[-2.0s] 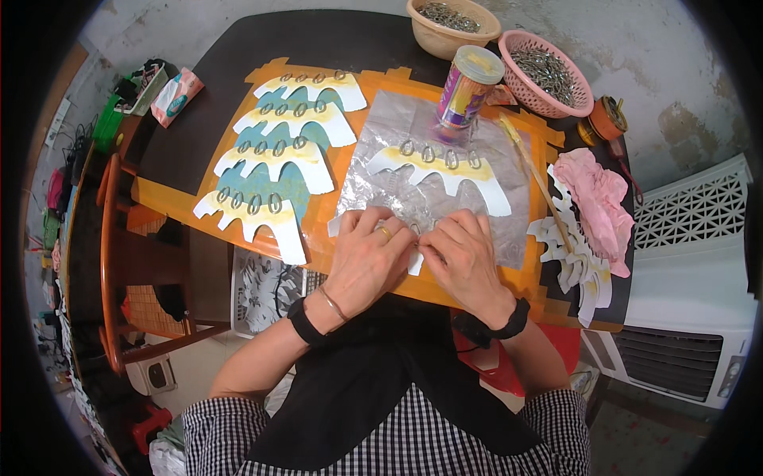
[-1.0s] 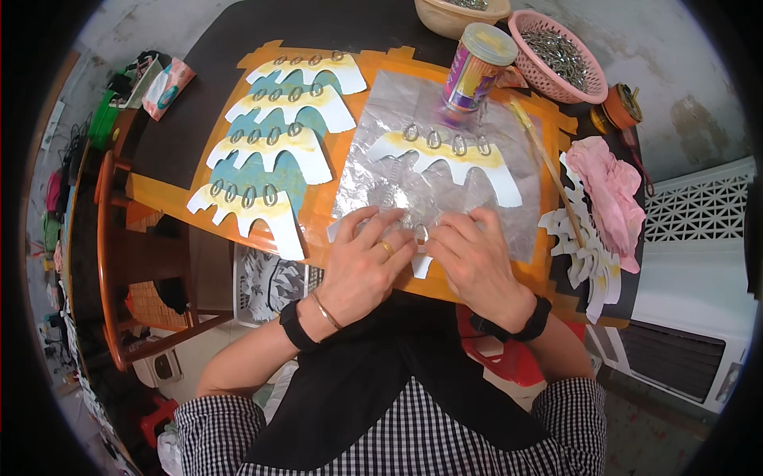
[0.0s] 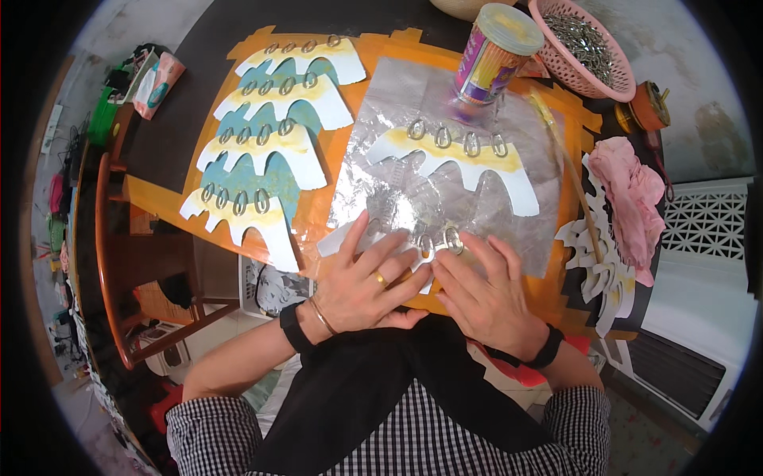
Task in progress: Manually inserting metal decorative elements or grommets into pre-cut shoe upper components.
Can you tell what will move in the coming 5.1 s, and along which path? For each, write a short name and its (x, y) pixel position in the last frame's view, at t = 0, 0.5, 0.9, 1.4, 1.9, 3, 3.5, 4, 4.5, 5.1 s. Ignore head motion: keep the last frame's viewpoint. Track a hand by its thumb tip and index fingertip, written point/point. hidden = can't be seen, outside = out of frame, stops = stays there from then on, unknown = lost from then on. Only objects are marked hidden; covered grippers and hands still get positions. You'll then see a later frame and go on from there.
white shoe upper piece with metal rings: (426, 262) (424, 260) (425, 258) (416, 248) (417, 247) (412, 236) (412, 229) (416, 237) stops
left hand: (423, 312)/(422, 268) (420, 311)/(419, 269) (420, 307)/(421, 265) (366, 230)/(375, 213) (368, 216)/(370, 203) (427, 241)/(407, 200) (428, 242)/(407, 195) (411, 235)/(409, 205) (417, 246)/(410, 235) (417, 255)/(408, 223)
right hand: (444, 294)/(442, 270) (445, 287)/(440, 271) (441, 272)/(440, 259) (444, 277)/(444, 259) (442, 247)/(445, 222) (431, 259)/(438, 244) (441, 263)/(445, 247) (434, 251)/(441, 241) (427, 274)/(440, 266) (435, 264)/(447, 258)

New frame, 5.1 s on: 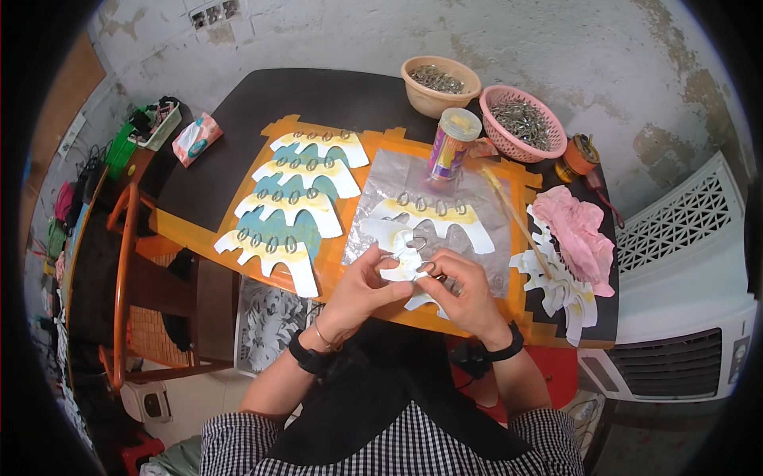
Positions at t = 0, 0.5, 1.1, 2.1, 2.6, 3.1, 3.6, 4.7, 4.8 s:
white shoe upper piece with metal rings: (405, 264) (408, 276) (399, 281) (409, 246) (401, 256) (382, 248) (383, 254) (408, 268) (407, 268)
left hand: (405, 278)/(398, 260) (404, 292)/(400, 262) (394, 254)/(398, 238) (428, 280)/(418, 258) (416, 275)/(397, 244) (404, 273)/(375, 237) (416, 280)/(379, 242) (420, 279)/(424, 259) (421, 280)/(424, 271)
right hand: (418, 283)/(427, 279) (418, 301)/(421, 298) (420, 289)/(412, 285) (426, 259)/(425, 251) (424, 264)/(425, 246) (417, 267)/(418, 256) (419, 269)/(419, 263) (432, 277)/(433, 271) (433, 280)/(433, 274)

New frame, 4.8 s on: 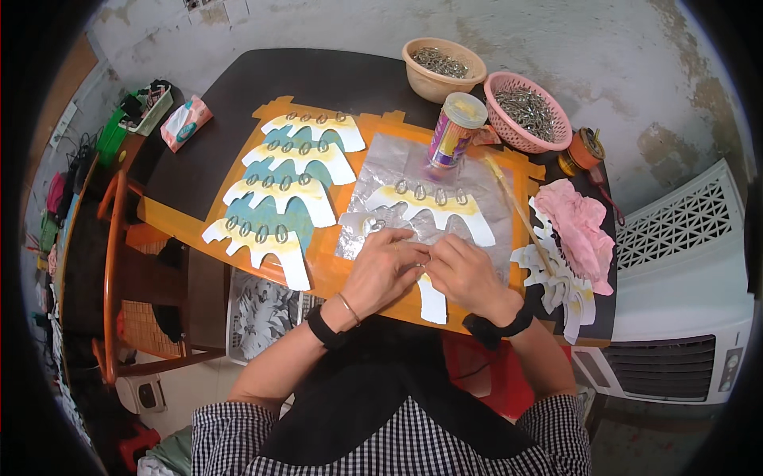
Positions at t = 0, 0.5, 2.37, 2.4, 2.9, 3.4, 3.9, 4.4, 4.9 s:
left hand: (419, 272)/(422, 263) (421, 269)/(423, 265) (422, 271)/(424, 266) (422, 271)/(424, 266) (417, 272)/(423, 267) (406, 285)/(424, 273) (417, 291)/(432, 273) (420, 290)/(431, 275) unknown
right hand: (432, 272)/(432, 266) (437, 267)/(435, 260) (450, 273)/(450, 268) (450, 274)/(450, 268) (447, 274)/(446, 270) (447, 275)/(445, 268) (445, 276)/(439, 269) (440, 281)/(427, 257) (455, 291)/(438, 265)

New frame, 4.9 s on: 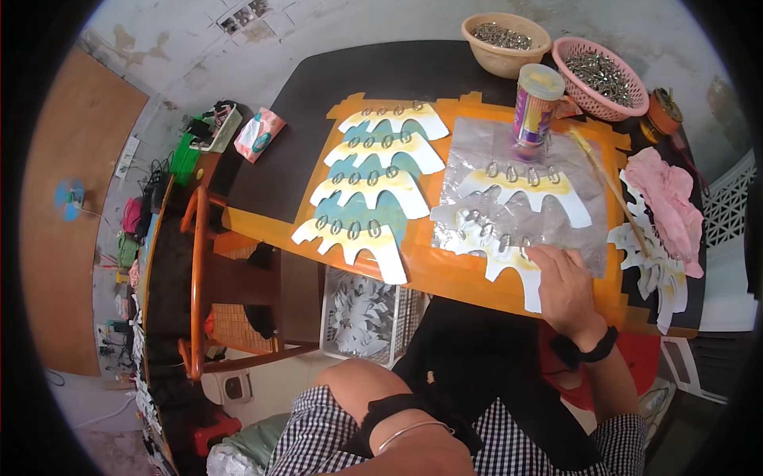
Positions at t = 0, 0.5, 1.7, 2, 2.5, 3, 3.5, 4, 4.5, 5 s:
left hand: outside outside (539, 287)/(549, 258) (509, 243)/(514, 240) (511, 248)/(511, 243) (503, 272)/(511, 254) (505, 254)/(510, 249) (501, 264)/(508, 257) (494, 259)/(493, 246) (499, 260)/(495, 251)
right hand: (549, 277)/(531, 250) (546, 275)/(526, 248) (545, 277)/(532, 253) (543, 276)/(534, 253) (543, 278)/(535, 255) (539, 283)/(528, 258) (538, 284)/(521, 260) (530, 288)/(519, 260) stops

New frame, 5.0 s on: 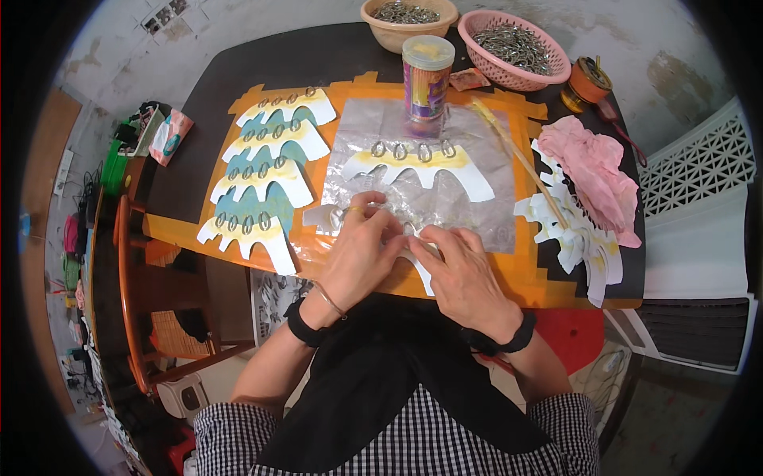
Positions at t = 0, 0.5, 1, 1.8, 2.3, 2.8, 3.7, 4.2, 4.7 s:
left hand: (399, 241)/(394, 233) (397, 239)/(387, 237) (399, 240)/(385, 240) (397, 253)/(399, 236) (400, 257)/(408, 243) (408, 242)/(404, 234) (407, 251)/(404, 245) (398, 265)/(403, 258) (410, 304)/(405, 264)
right hand: (434, 273)/(417, 242) (432, 273)/(417, 243) (433, 275)/(418, 242) (437, 270)/(420, 239) (432, 249)/(426, 239) (424, 248)/(425, 238) (430, 250)/(425, 243) (432, 263)/(424, 256) (435, 290)/(428, 263)

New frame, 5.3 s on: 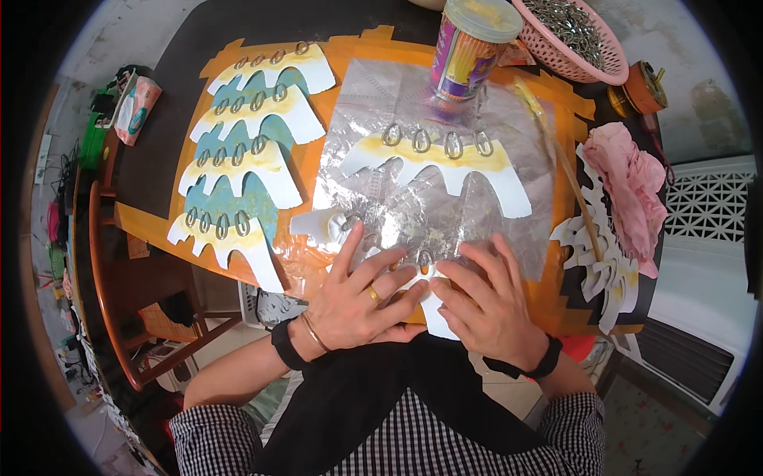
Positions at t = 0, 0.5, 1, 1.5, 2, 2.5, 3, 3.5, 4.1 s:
white shoe upper piece with metal rings: (396, 267) (399, 255) (401, 246) (447, 231) (431, 212) (421, 219) (436, 219) (435, 232) (415, 283)
left hand: (419, 329)/(420, 286) (419, 314)/(422, 277) (420, 308)/(425, 270) (414, 287)/(398, 252) (435, 263)/(451, 267) (434, 277)/(437, 256) (439, 299)/(433, 273) (427, 299)/(423, 251) (422, 266)/(426, 256)
right hand: (445, 309)/(439, 283) (447, 293)/(441, 270) (440, 261)/(444, 240) (476, 257)/(483, 244) (457, 292)/(467, 289) (486, 285)/(461, 271) (447, 254)/(438, 262) (441, 260)/(444, 273) (442, 278)/(446, 269)

